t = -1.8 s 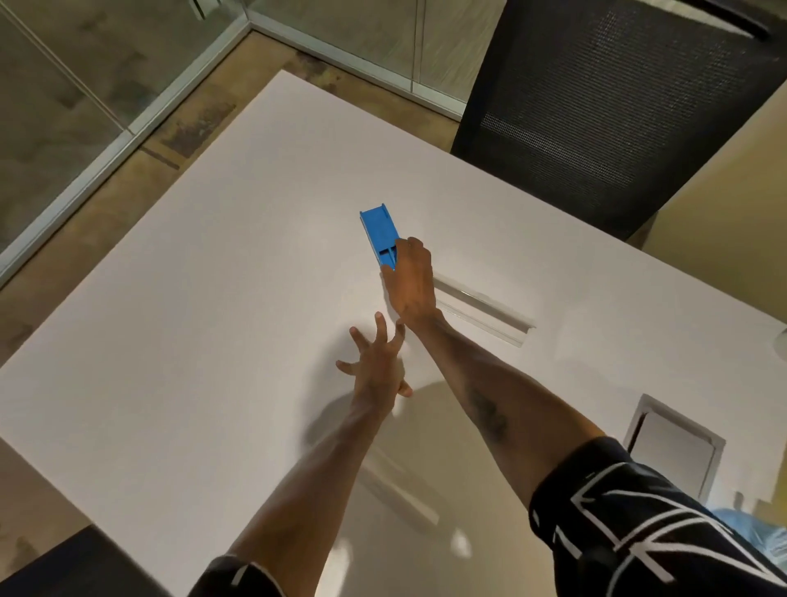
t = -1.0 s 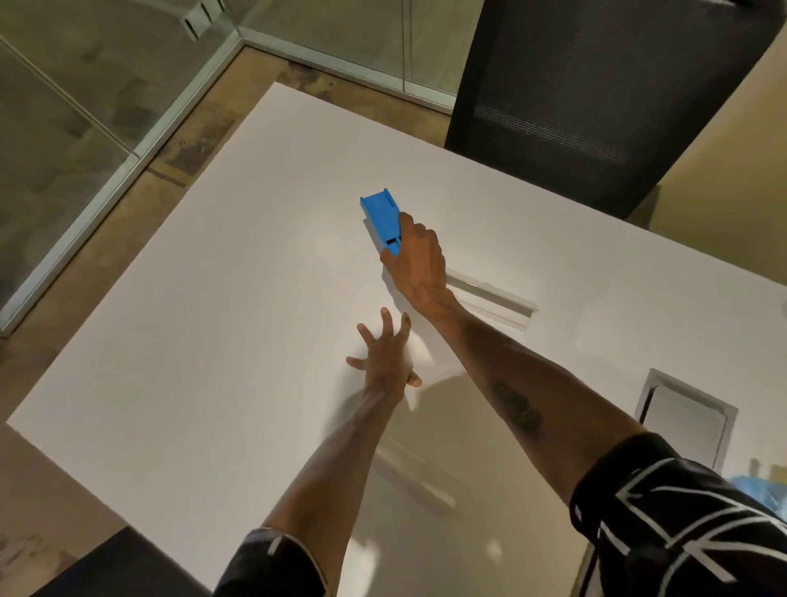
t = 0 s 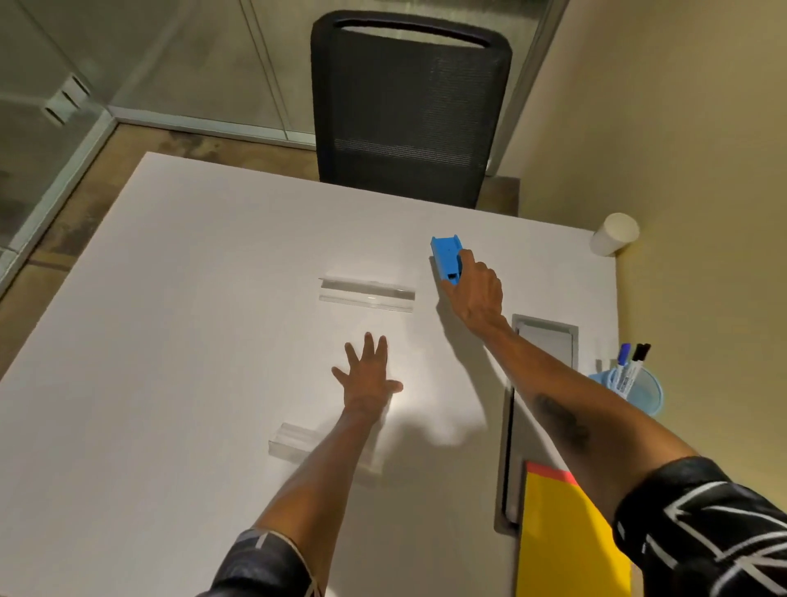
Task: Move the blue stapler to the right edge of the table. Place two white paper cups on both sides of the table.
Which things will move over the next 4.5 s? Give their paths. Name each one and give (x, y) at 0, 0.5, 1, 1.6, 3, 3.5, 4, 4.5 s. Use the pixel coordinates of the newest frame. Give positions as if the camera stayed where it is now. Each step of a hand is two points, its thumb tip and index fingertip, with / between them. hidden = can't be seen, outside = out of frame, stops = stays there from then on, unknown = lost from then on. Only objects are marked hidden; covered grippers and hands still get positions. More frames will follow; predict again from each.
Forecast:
blue stapler: (449, 262) (533, 277) (602, 300) (611, 327) (608, 333) stops
left hand: (399, 386)/(382, 339) (454, 423)/(435, 348) stops
right hand: (443, 280)/(464, 256) (529, 295)/(553, 274) (597, 313)/(628, 283) (600, 344)/(628, 326) (602, 335)/(631, 324) (626, 305)/(644, 299) (624, 268)/(636, 251) (622, 252)/(628, 238)

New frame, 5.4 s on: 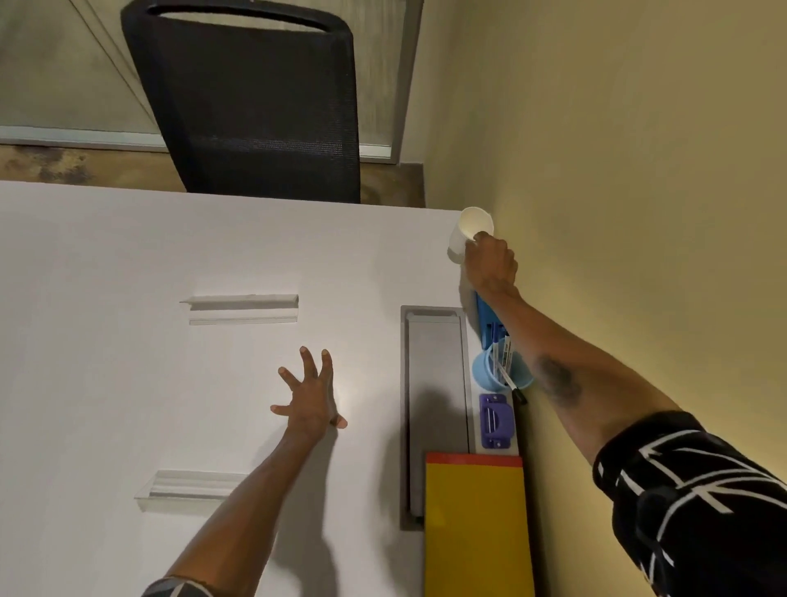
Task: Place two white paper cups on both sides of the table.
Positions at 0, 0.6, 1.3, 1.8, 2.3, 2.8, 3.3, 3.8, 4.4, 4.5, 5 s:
white paper cup: (469, 235) (430, 292) (335, 400) (200, 537) outside outside outside hidden hidden hidden outside
left hand: (348, 427)/(327, 354) (343, 404)/(329, 359) (308, 484)/(262, 411) (243, 592)/(159, 494) outside outside outside unknown
right hand: (474, 244)/(479, 244) (447, 300)/(448, 306) (359, 399)/(361, 395) (191, 551)/(196, 546) outside outside unknown

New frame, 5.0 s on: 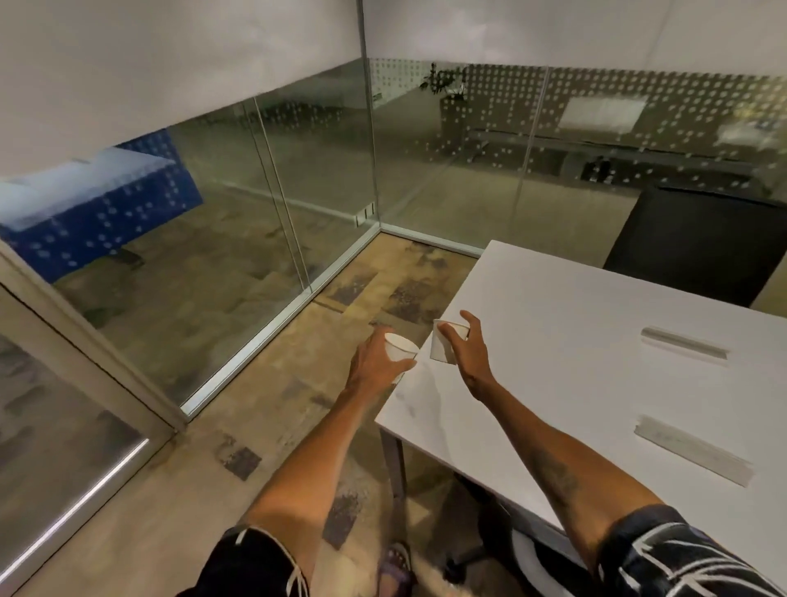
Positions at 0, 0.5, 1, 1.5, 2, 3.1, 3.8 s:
white paper cup: (398, 353) (389, 288) (400, 241) (413, 227) (477, 230) (595, 261) (616, 292)
white paper cup: (446, 341) (431, 284) (436, 252) (437, 245) (495, 253) (594, 297) (609, 330)
left hand: (417, 361)/(393, 331) (401, 292)/(389, 270) (406, 245)/(403, 229) (414, 231)/(421, 217) (477, 230)/(492, 220) (580, 263)/(608, 260) (602, 289)/(634, 294)
right hand: (442, 324)/(461, 311) (423, 265)/(447, 261) (431, 236)/(454, 235) (434, 228)/(461, 234) (492, 238)/(522, 249) (582, 286)/(610, 307) (597, 320)/(622, 342)

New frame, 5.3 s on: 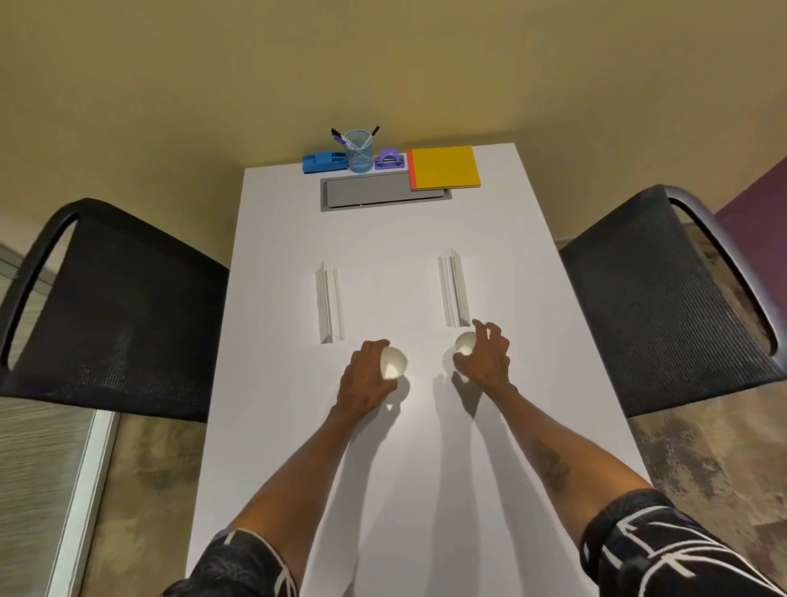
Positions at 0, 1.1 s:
white paper cup: (392, 363) (325, 371)
left hand: (395, 383)/(387, 345) (332, 381)/(317, 353)
right hand: (459, 359)/(475, 325) (381, 388)/(381, 367)

